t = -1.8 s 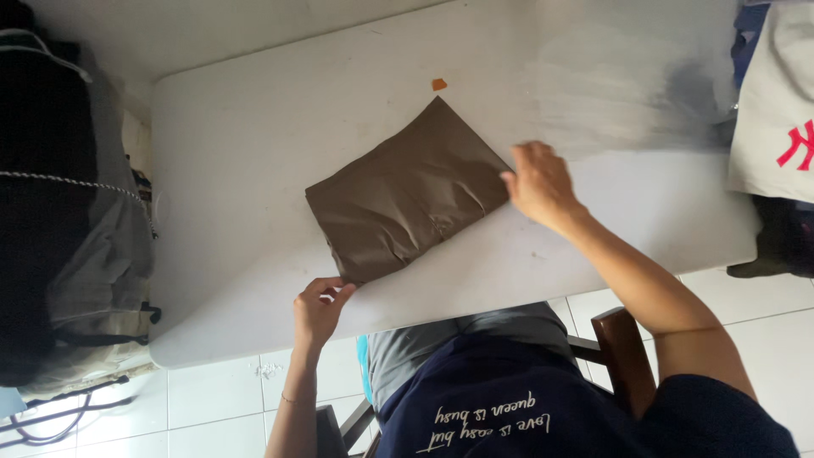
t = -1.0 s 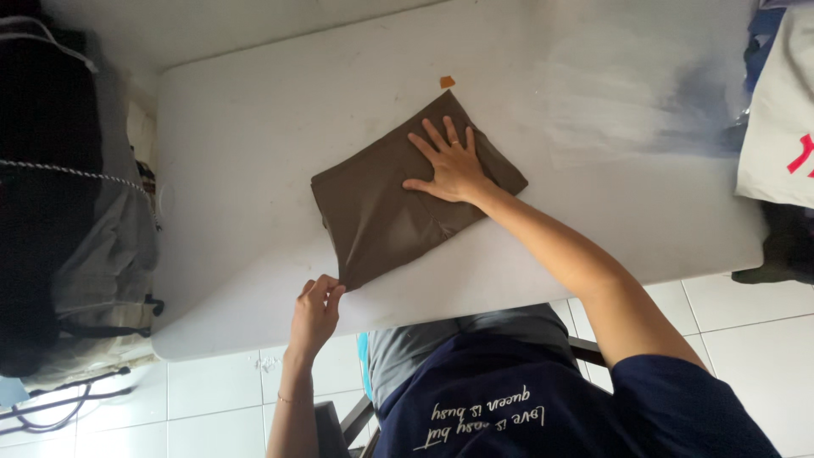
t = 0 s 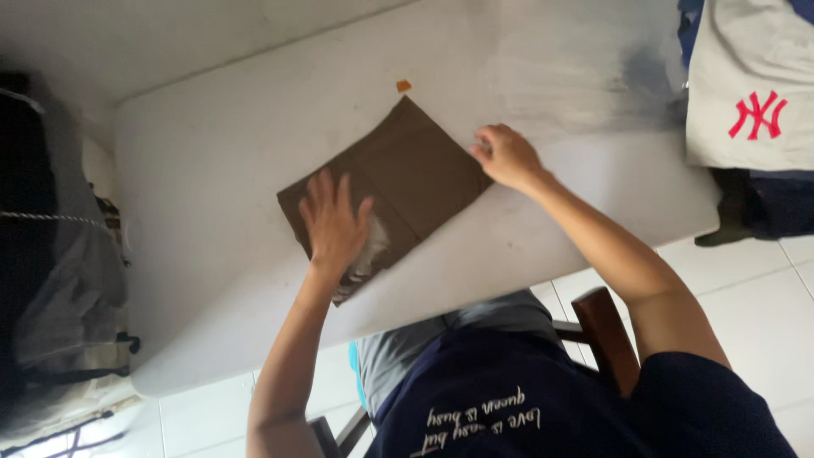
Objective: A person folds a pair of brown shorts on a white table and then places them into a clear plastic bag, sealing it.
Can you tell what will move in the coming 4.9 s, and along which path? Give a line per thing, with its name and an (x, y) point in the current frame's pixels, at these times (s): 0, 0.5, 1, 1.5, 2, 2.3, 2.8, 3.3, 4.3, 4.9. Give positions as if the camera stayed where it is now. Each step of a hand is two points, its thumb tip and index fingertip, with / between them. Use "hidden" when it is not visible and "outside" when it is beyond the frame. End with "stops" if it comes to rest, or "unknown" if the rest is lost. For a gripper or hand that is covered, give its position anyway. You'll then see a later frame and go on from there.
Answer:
brown shorts: (385, 193) (385, 190) (383, 186) (385, 191) (386, 187) (386, 188) (382, 183) (376, 191) (378, 191) (387, 215)
left hand: (374, 203)/(349, 181) (412, 181)/(394, 154) (422, 187)/(394, 154) (422, 202)/(393, 158) (423, 214)/(393, 155) (422, 216)/(394, 156) (409, 221)/(392, 188) (347, 294)/(354, 280) (335, 295)/(340, 285) (247, 257)/(249, 250)
right hand: (472, 155)/(476, 141) (501, 184)/(503, 181) (488, 191)/(483, 173) (484, 189)/(486, 192) (334, 307)/(335, 304) (321, 318)/(323, 309) (364, 226)/(361, 212) (393, 174)/(386, 144) (484, 194)/(464, 182) (504, 138)/(498, 135)

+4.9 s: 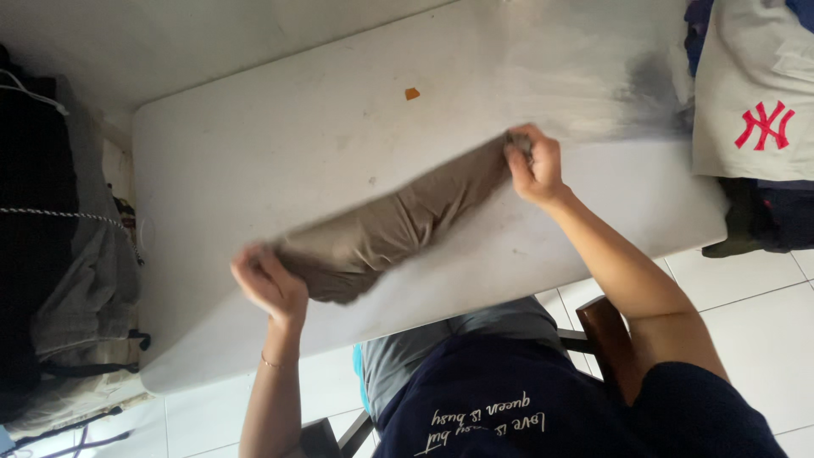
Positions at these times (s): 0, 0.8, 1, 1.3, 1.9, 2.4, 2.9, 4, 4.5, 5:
brown shorts: (394, 223) (417, 228) stops
left hand: (259, 260)/(261, 254) (318, 215)/(312, 225) (312, 209)/(301, 217) (314, 211)/(307, 217) (318, 210)/(311, 220) (382, 225)/(358, 200) (403, 246)/(372, 214) (529, 131)/(505, 103) (592, 91)/(580, 70) (547, 110)/(554, 99)
right hand: (509, 151)/(504, 147) (429, 204)/(421, 172) (432, 206)/(422, 175) (423, 219)/(421, 187) (377, 314)/(358, 292) (437, 213)/(429, 177) (426, 245)/(422, 202) (578, 75)/(605, 43) (592, 79)/(600, 66) (551, 108)/(557, 116)

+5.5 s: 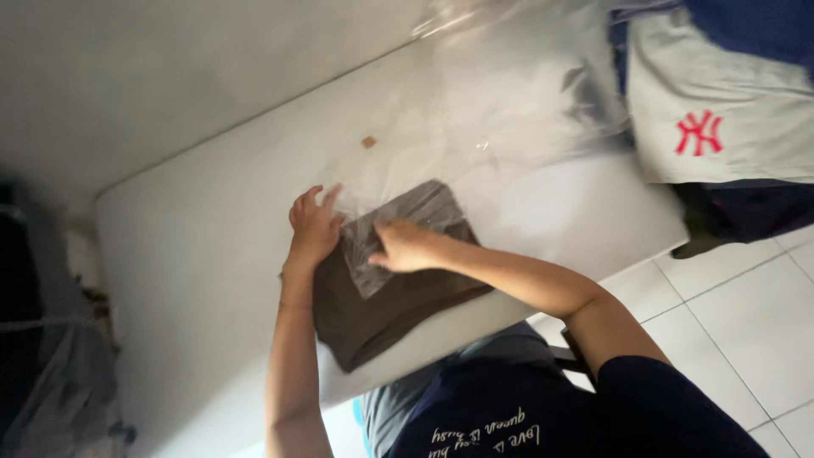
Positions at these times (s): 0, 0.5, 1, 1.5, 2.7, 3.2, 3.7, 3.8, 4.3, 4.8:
brown shorts: (392, 274) (392, 274) (392, 273) (405, 257) (406, 243) (406, 243) (406, 243) (406, 243) (410, 248) (409, 233)
clear plastic bag: (401, 204) (356, 263) (242, 314) (242, 314) (256, 299) (252, 293) (240, 296) stops
left hand: (343, 223)/(341, 196) (331, 288)/(306, 251) (258, 303)/(220, 277) (302, 330)/(305, 318) (302, 290)/(267, 279) (307, 301)/(294, 286) (314, 309)/(308, 306) (364, 326)/(365, 321) (368, 304)/(338, 309) (447, 279)/(409, 255)
right hand: (370, 264)/(380, 232) (344, 326)/(322, 300) (426, 221)/(450, 192) (451, 213)/(459, 197) (355, 265)/(359, 265) (351, 298)/(352, 282) (398, 246)/(394, 225) (439, 219)/(453, 188) (467, 227)/(492, 206) (418, 231)/(424, 230)

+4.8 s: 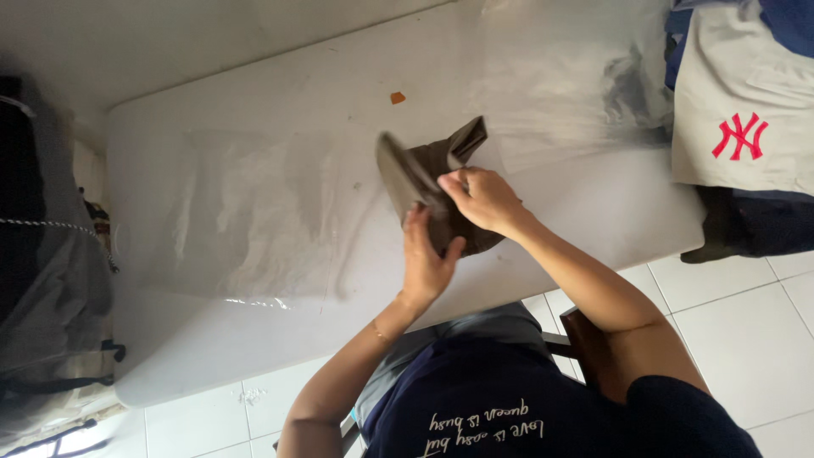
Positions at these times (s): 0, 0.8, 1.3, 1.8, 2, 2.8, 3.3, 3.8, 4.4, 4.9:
brown shorts: (439, 188) (463, 173) (437, 202) (396, 244) (395, 238) (342, 227) (360, 226) (363, 219) (357, 227) (367, 208)
clear plastic bag: (254, 216) (250, 225) (317, 237) (313, 237) (301, 239) (295, 256) (288, 268) (309, 245) (316, 254) (340, 249)
left hand: (460, 247)/(427, 217) (329, 241)/(321, 239) (352, 229)/(352, 228) (341, 227)/(339, 225) (378, 254)/(371, 241) (456, 332)/(432, 284) (436, 240)/(397, 213) (372, 181)/(370, 184) (436, 187)/(434, 192) (472, 289)/(477, 283)
right hand: (442, 192)/(446, 194) (471, 182)/(465, 169) (453, 207)/(450, 198) (392, 256)/(384, 262) (386, 242)/(386, 246) (338, 229)/(324, 233) (367, 228)/(366, 228) (370, 231)/(374, 229) (371, 214)/(370, 210) (383, 205)/(376, 198)

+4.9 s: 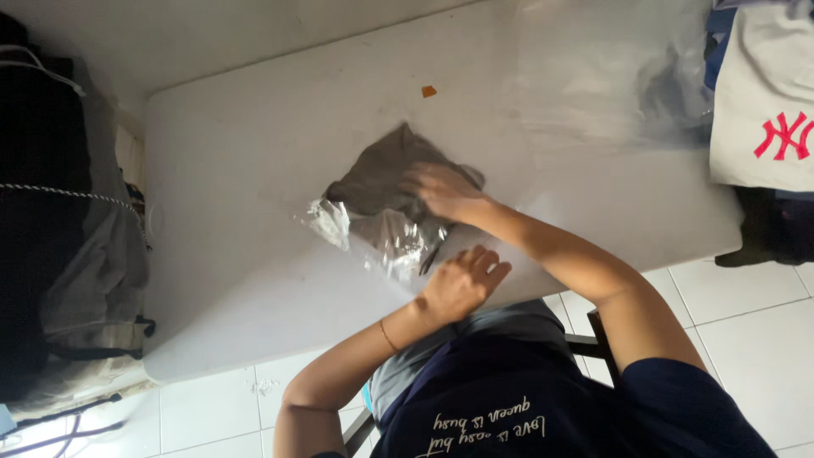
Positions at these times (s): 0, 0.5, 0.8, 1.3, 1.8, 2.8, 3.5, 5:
brown shorts: (401, 193) (405, 194) (402, 204) (402, 179) (401, 176) (395, 168) (390, 165) (388, 166)
clear plastic bag: (394, 210) (413, 210) (412, 214) (412, 203) (414, 200) (412, 194) (410, 192) (408, 186)
left hand: (500, 278)/(505, 273) (494, 313)/(479, 269) (493, 310)/(472, 266) (498, 307)/(475, 263) (450, 263)/(451, 242) (421, 242)/(424, 234) (422, 243)/(431, 238) (439, 264)/(431, 241)
right hand: (413, 194)/(405, 188) (383, 243)/(370, 226) (380, 251)/(372, 222) (379, 222)/(375, 197) (385, 215)/(374, 183) (323, 193)/(316, 185) (358, 224)/(340, 198) (397, 216)/(390, 181)

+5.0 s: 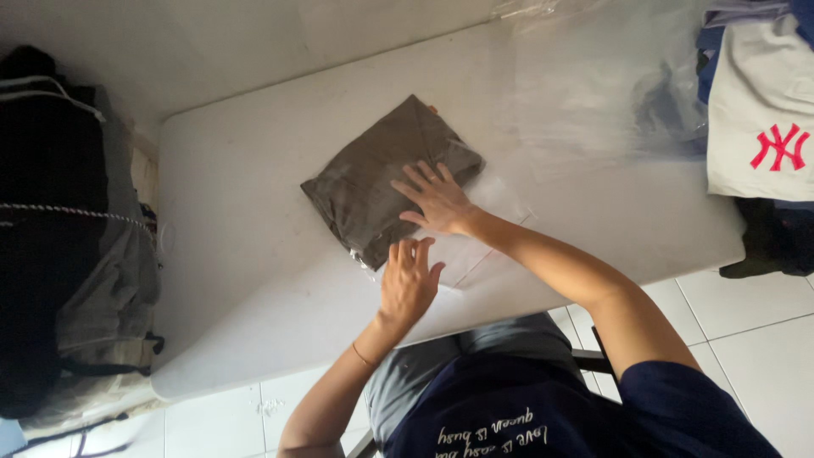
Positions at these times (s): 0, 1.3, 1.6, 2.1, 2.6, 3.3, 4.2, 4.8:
brown shorts: (390, 178) (398, 160) (398, 163) (399, 167) (415, 177) (412, 181) (410, 190) (417, 200)
clear plastic bag: (410, 197) (416, 188) (421, 187) (420, 188) (437, 201) (432, 209) (435, 202) (445, 209)
left hand: (442, 273)/(433, 250) (423, 242)/(426, 240) (422, 248)/(419, 242) (306, 196)/(312, 203) (321, 194)/(321, 195) (328, 198)/(315, 200) (409, 232)/(371, 215) (469, 259)/(443, 218)
right hand: (400, 226)/(393, 192) (371, 226)/(349, 205) (368, 208)/(342, 205) (356, 198)/(343, 205) (367, 220)/(331, 200) (367, 230)/(358, 209) (446, 211)/(440, 173) (452, 189)/(442, 163)

